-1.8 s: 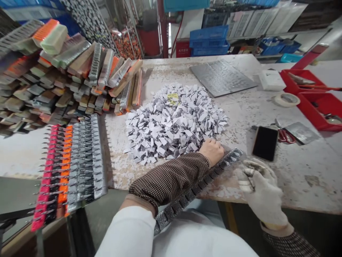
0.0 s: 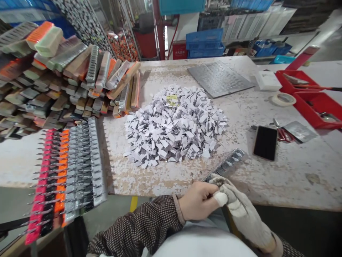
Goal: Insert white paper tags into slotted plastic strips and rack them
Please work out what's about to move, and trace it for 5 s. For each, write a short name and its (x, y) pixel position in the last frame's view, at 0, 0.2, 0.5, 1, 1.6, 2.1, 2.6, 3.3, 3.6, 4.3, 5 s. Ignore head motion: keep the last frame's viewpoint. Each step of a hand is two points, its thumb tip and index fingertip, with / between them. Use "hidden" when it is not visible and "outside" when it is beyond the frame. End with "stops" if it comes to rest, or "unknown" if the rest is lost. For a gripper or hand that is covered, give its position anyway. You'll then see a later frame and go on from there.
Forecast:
gray slotted plastic strip: (209, 180) (211, 181) (210, 182) (208, 181) (207, 189) (207, 189) (207, 189) (208, 182) (208, 180) (204, 188) (204, 188)
white paper tag: (223, 199) (229, 178) hidden hidden hidden hidden hidden hidden hidden hidden hidden
white paper tag: hidden hidden hidden hidden hidden (221, 182) (233, 197) (223, 173) hidden hidden hidden
left hand: (229, 199)/(209, 203) (222, 196)/(212, 183) (215, 197)/(207, 179) (217, 185)/(208, 174) (218, 158)/(218, 160) (221, 191)/(213, 186) (241, 212)/(215, 208) (218, 199)/(209, 178) (217, 199)/(210, 180) (218, 147)/(215, 150) (220, 185)/(213, 174)
right hand: (225, 191)/(217, 182) (231, 177)/(232, 182) (225, 168)/(225, 169) (226, 168)/(231, 166) (241, 184)/(240, 182) (227, 180)/(227, 183) (235, 195)/(234, 191) (225, 172)/(228, 174) (222, 170)/(222, 172) (241, 181)/(244, 181) (223, 173)/(222, 176)

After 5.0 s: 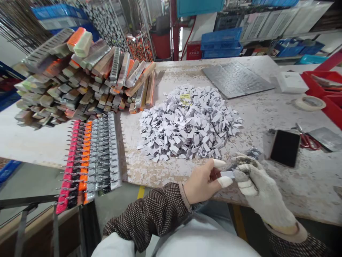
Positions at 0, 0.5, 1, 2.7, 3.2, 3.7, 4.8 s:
white paper tag: (228, 175) (241, 204) (234, 197) hidden hidden hidden hidden
white paper tag: hidden hidden hidden (229, 177) (239, 212) (231, 201) hidden
left hand: (232, 182)/(224, 171) (254, 229)/(226, 220) (235, 203)/(221, 205) (226, 180)/(222, 182) (253, 233)/(219, 217) (234, 209)/(220, 210) (211, 162)/(211, 162)
right hand: (235, 171)/(234, 173) (244, 200)/(235, 191) (235, 191)/(231, 196) (235, 175)/(234, 174) unknown

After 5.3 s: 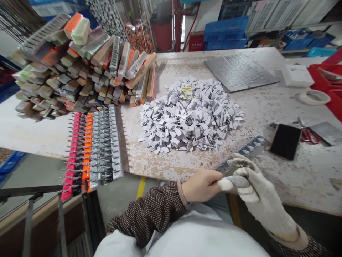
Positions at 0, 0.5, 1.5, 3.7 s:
gray slotted plastic strip: (223, 168) (223, 168) (220, 167) (223, 157)
white paper tag: (231, 181) (240, 192) hidden hidden
left hand: (233, 188)/(219, 191) (238, 196)/(216, 193) (219, 192)/(211, 174) (236, 194)/(212, 194)
right hand: (245, 174)/(234, 163) (243, 193)/(243, 190) (225, 168)/(225, 169) (235, 186)/(230, 185)

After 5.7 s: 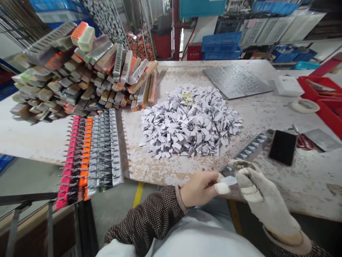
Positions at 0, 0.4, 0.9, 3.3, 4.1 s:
white paper tag: (230, 181) (239, 197) (229, 184) hidden hidden
left hand: (232, 191)/(220, 185) (253, 215)/(223, 208) (229, 189)/(219, 183) (236, 203)/(221, 191) (210, 159)/(208, 154)
right hand: (238, 178)/(236, 179) (243, 197)/(237, 188) (235, 182)/(234, 186) unknown

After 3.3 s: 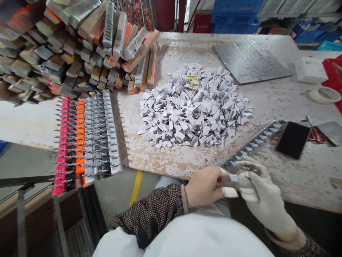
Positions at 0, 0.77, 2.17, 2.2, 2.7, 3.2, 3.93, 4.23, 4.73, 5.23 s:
white paper tag: hidden hidden (242, 194) (245, 192) (232, 173) hidden hidden hidden hidden hidden
white paper tag: hidden hidden hidden hidden hidden hidden (229, 183) (239, 206) (222, 188) hidden
left hand: (240, 195)/(222, 182) (213, 149)/(211, 144) (258, 220)/(223, 205) (252, 209)/(221, 200) (217, 171)/(210, 167) (204, 155)/(204, 154) (239, 195)/(213, 191) (258, 236)/(224, 214) (222, 195)/(213, 190) (213, 191)/(207, 176)

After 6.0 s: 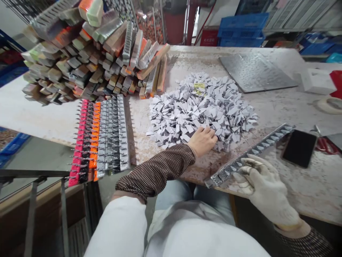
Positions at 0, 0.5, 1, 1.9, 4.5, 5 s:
gray slotted plastic strip: (252, 153) (254, 152) (254, 152) (246, 153) (121, 133) (121, 133)
white paper tag: hidden (230, 172) (242, 201) hidden hidden hidden
left hand: (211, 138)/(210, 140) (235, 175)/(221, 171) (247, 217)/(220, 209) (219, 188)/(213, 179) (171, 79)/(165, 75) (171, 73)/(166, 72)
right hand: (236, 173)/(242, 172) (235, 169)/(233, 172) (244, 198)/(239, 190) (222, 177)/(222, 177) unknown

